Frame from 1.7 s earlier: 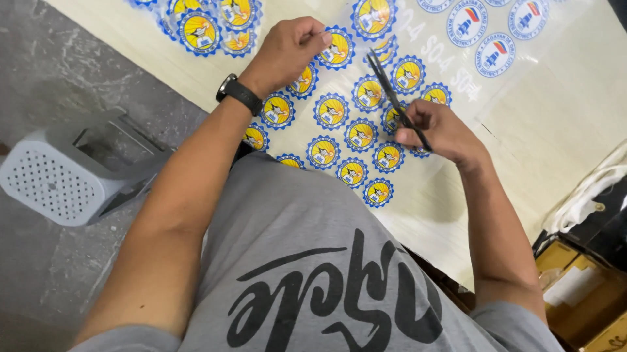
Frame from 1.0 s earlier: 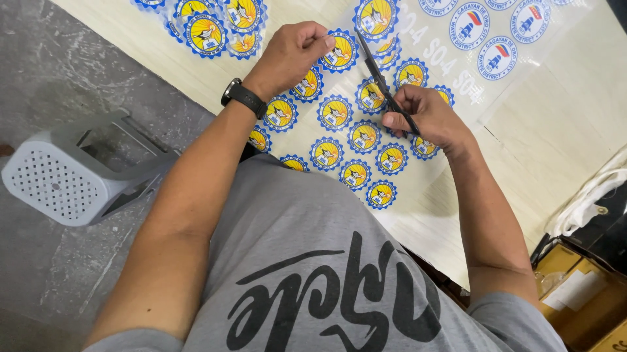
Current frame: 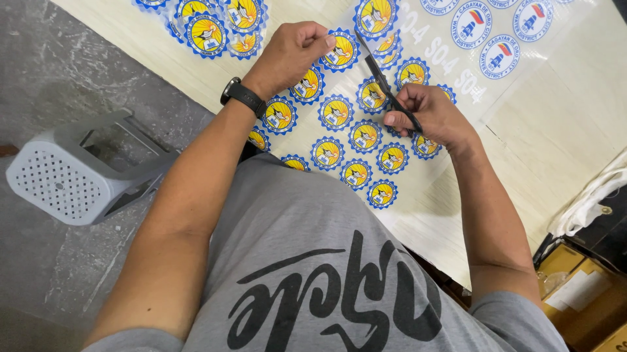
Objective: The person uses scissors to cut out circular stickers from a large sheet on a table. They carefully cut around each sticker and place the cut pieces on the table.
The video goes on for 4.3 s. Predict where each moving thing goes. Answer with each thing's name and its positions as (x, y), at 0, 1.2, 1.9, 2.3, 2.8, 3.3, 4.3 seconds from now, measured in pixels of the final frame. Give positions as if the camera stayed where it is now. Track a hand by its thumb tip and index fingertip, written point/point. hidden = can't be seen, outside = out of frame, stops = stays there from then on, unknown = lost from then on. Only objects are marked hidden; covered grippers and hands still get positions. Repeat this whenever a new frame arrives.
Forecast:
black scissors: (383, 82) (378, 71) (385, 57) (404, 32) (391, 99) (377, 88) (378, 81)
round yellow and blue sticker: (375, 16) (380, 30) (370, 34) hidden hidden hidden hidden
round yellow and blue sticker: (341, 51) (346, 60) (341, 64) (360, 28) (366, 19) (367, 25) (372, 14)
round yellow and blue sticker: (308, 85) (311, 89) (307, 91) (327, 61) (332, 45) (331, 54) (334, 51)
round yellow and blue sticker: (279, 115) (289, 117) (283, 118) (297, 93) (301, 80) (299, 88) (304, 85)
left hand: (334, 38)/(332, 52) (343, 50)/(342, 61) (337, 54)/(334, 62) (324, 51)/(316, 66) (327, 36)/(316, 50) (327, 46)/(326, 53) (333, 39)/(332, 45)
right hand: (385, 121)/(397, 116) (379, 109)/(393, 106) (370, 94)/(389, 83) (379, 21)/(394, 16) (393, 139)/(402, 128) (378, 123)/(392, 114) (374, 121)/(388, 112)

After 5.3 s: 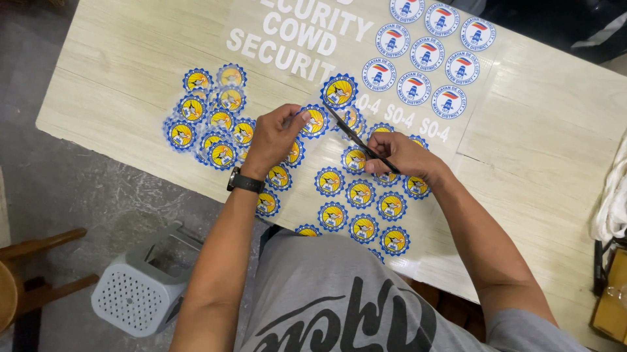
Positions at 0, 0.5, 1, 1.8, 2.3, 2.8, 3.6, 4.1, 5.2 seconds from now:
black scissors: (355, 138) (353, 136) (352, 135) (354, 135) (352, 136) (347, 126) (366, 149) (351, 143) (351, 141)
clear strip of yellow and blue stickers: (293, 153) (289, 148) (288, 147) (292, 151) (289, 153) (289, 156) (283, 139) (289, 142) (291, 145)
round yellow and blue sticker: (339, 91) (339, 85) (339, 84) (343, 89) (337, 95) (339, 108) hidden hidden hidden
round yellow and blue sticker: (313, 121) (310, 116) (311, 114) (315, 120) (315, 124) (314, 130) (331, 85) (344, 91) (347, 92)
round yellow and blue sticker: (291, 153) (287, 148) (286, 146) (290, 150) (287, 152) (287, 156) (305, 111) (314, 117) (316, 119)
left hand: (305, 112)/(308, 115) (303, 105)/(306, 108) (303, 104)/(306, 109) (310, 110)/(312, 115) (310, 114)/(311, 120) (311, 120)/(312, 125) (297, 100)/(298, 105) (307, 104)/(309, 107) (308, 105)/(311, 110)
right hand: (362, 169)/(371, 159) (359, 168)/(367, 157) (359, 170)/(367, 158) (358, 169)/(366, 157) (357, 172)/(366, 159) (348, 166)/(358, 154) (367, 183)/(376, 175) (349, 175)/(359, 167) (349, 173)/(359, 165)

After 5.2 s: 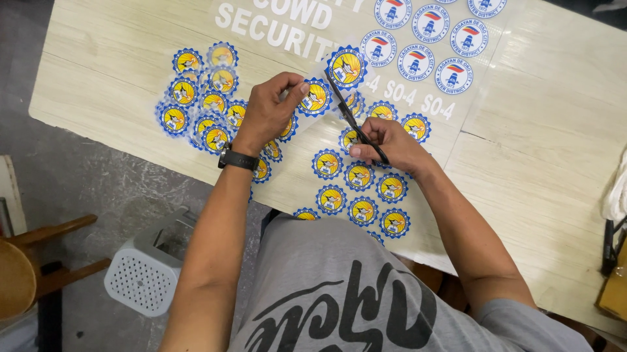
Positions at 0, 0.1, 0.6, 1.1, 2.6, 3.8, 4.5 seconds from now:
black scissors: (353, 120) (352, 120) (350, 119) (350, 118) (358, 93) (382, 74) (393, 68)
clear strip of yellow and blue stickers: (289, 126) (288, 126) (287, 127) (289, 129) (302, 167) (309, 141) (306, 130)
round yellow and blue sticker: (347, 67) (345, 67) (344, 66) (337, 73) (332, 89) hidden hidden
round yellow and blue sticker: (315, 98) (313, 98) (313, 98) (314, 101) (345, 138) (362, 102) (358, 83)
round yellow and blue sticker: hidden hidden hidden hidden (315, 156) (333, 120) (329, 101)
round yellow and blue sticker: hidden hidden hidden hidden (288, 178) (308, 142) (305, 129)
left hand: (305, 83)/(309, 88) (305, 83)/(308, 88) (303, 83)/(307, 88) (305, 86)/(309, 90) (236, 92)/(232, 81) (334, 91)/(331, 77) (320, 95)/(316, 109)
right hand: (350, 154)/(361, 146) (350, 154)/(361, 145) (350, 154)/(361, 147) (351, 154)/(362, 145) (349, 136)/(370, 126) (366, 100)/(384, 90) (368, 88)/(387, 77)

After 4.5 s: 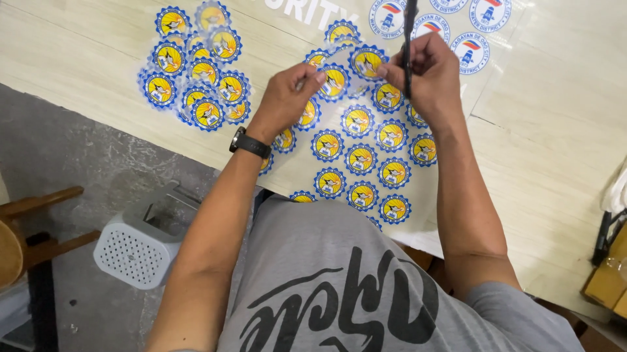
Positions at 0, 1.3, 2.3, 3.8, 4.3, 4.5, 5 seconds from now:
black scissors: (408, 47) (348, 105) (348, 105) (344, 106) (356, 63) (369, 53) (367, 120)
clear strip of yellow and blue stickers: (307, 113) (279, 109) (282, 112) (277, 116) (286, 125) (281, 128) (266, 105)
round yellow and blue sticker: (367, 63) (348, 51) (342, 54) (329, 70) hidden hidden hidden
round yellow and blue sticker: (333, 82) (309, 78) (312, 81) (309, 91) (324, 103) (334, 96) (331, 36)
round yellow and blue sticker: (306, 112) (276, 108) (280, 111) (274, 115) (286, 124) (297, 118) (293, 71)
left hand: (323, 75)/(319, 90) (299, 70)/(301, 73) (304, 74)/(304, 77) (301, 83)/(301, 91) (317, 93)/(320, 92) (305, 100)/(306, 101) (290, 46)/(294, 50)
right hand: (378, 69)/(401, 58) (346, 146)/(361, 142) (344, 143)/(359, 138) (344, 144)/(360, 137) (335, 107)/(350, 90) (347, 100)/(362, 86) (360, 167)/(373, 150)

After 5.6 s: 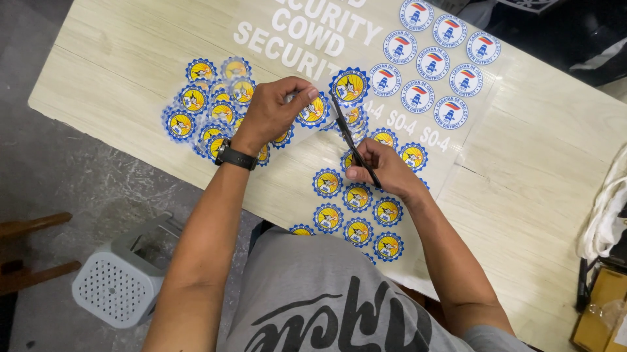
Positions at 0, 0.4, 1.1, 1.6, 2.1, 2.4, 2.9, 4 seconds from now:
black scissors: (349, 137) (348, 136) (346, 141) (344, 143) (343, 145) (340, 146) (348, 110) (345, 146)
clear strip of yellow and blue stickers: (284, 135) (284, 137) (286, 145) (286, 150) (287, 154) (284, 157) (289, 159) (297, 133)
round yellow and blue sticker: (350, 87) (349, 88) (347, 97) (342, 105) (338, 111) (333, 116) (327, 115) hidden
round yellow and blue sticker: (312, 110) (312, 112) (314, 121) (313, 126) (314, 132) (311, 134) (317, 142) (347, 101)
round yellow and blue sticker: hidden hidden hidden hidden hidden hidden (288, 159) (312, 120)
left hand: (314, 89)/(316, 95) (315, 91)/(317, 96) (316, 102)/(317, 107) (315, 109)/(317, 114) (316, 114)/(317, 120) (312, 116)/(315, 122) (322, 127)/(323, 126) (308, 112)/(308, 116)
right hand: (347, 175)/(357, 163) (348, 175)/(358, 166) (343, 178)/(354, 170) (342, 177)/(353, 171) (341, 176)/(352, 171) (340, 177)/(352, 173) (330, 145)/(342, 136) (343, 187)/(353, 182)

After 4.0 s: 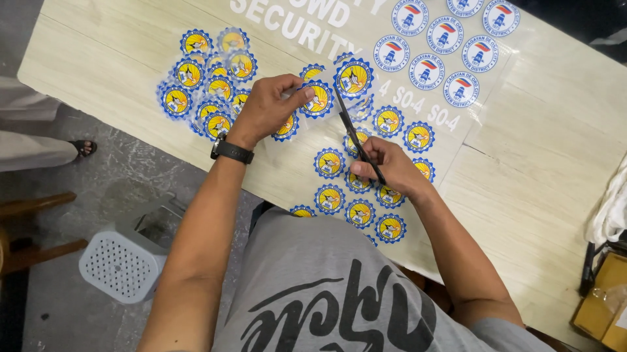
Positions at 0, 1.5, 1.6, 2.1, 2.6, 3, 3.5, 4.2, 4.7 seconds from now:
black scissors: (350, 127) (352, 128) (352, 128) (349, 130) (348, 130) (344, 132) (342, 116) (376, 156) (353, 137)
clear strip of yellow and blue stickers: (300, 112) (305, 117) (305, 117) (300, 122) (298, 124) (285, 136) (279, 143) (302, 106) (312, 108)
round yellow and blue sticker: (354, 78) (352, 79) (348, 81) (350, 90) (345, 93) (339, 97) (332, 97) hidden hidden
round yellow and blue sticker: (315, 99) (321, 103) (321, 103) (317, 110) (315, 111) (313, 116) (311, 125) (334, 81) (345, 86)
left hand: (311, 90)/(311, 94) (316, 94)/(314, 100) (316, 94)/(314, 100) (313, 100)/(312, 107) (310, 101)/(309, 108) (308, 108)/(308, 113) (307, 118)/(306, 122) (302, 99)/(284, 115) (310, 99)/(282, 112)
right hand: (348, 170)/(358, 165) (347, 163)/(357, 159) (347, 163)/(358, 159) (349, 165)/(357, 158) (348, 164)/(357, 160) (344, 166)/(355, 162) (335, 151)/(350, 144) (372, 188)/(383, 182) (352, 172)/(368, 167)

